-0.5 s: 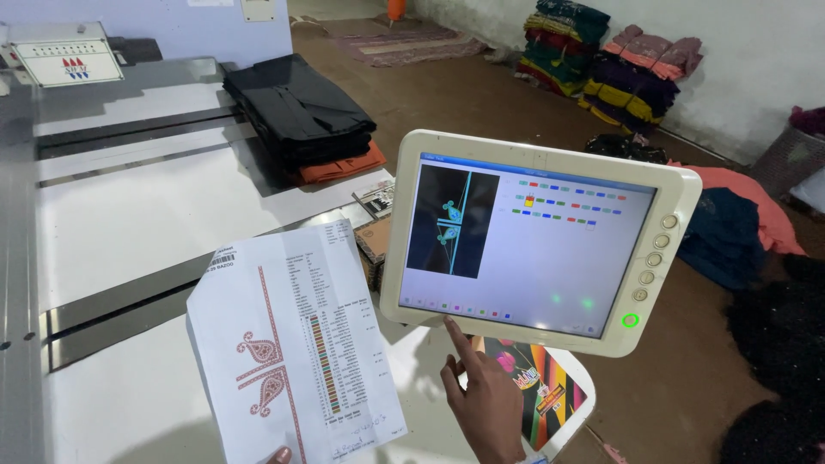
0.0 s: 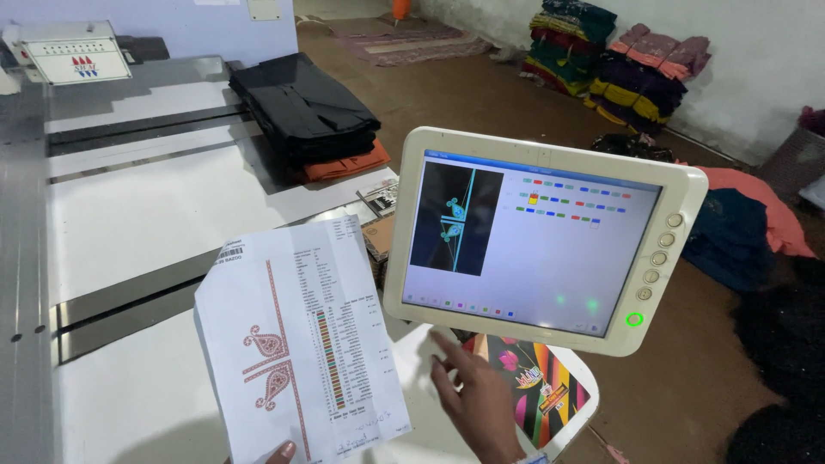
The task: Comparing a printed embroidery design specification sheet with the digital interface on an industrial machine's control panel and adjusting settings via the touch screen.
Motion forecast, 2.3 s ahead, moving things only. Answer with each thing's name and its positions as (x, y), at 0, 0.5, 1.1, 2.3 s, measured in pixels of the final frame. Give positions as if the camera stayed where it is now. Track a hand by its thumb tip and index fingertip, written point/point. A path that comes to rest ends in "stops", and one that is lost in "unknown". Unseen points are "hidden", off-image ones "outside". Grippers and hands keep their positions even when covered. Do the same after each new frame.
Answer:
printed embroidery design sheet: hidden (299, 351) (293, 370) (304, 366)
right hand: (436, 365)/(432, 331) (372, 381)/(367, 372) (365, 389)/(368, 360) (331, 421)/(315, 381)

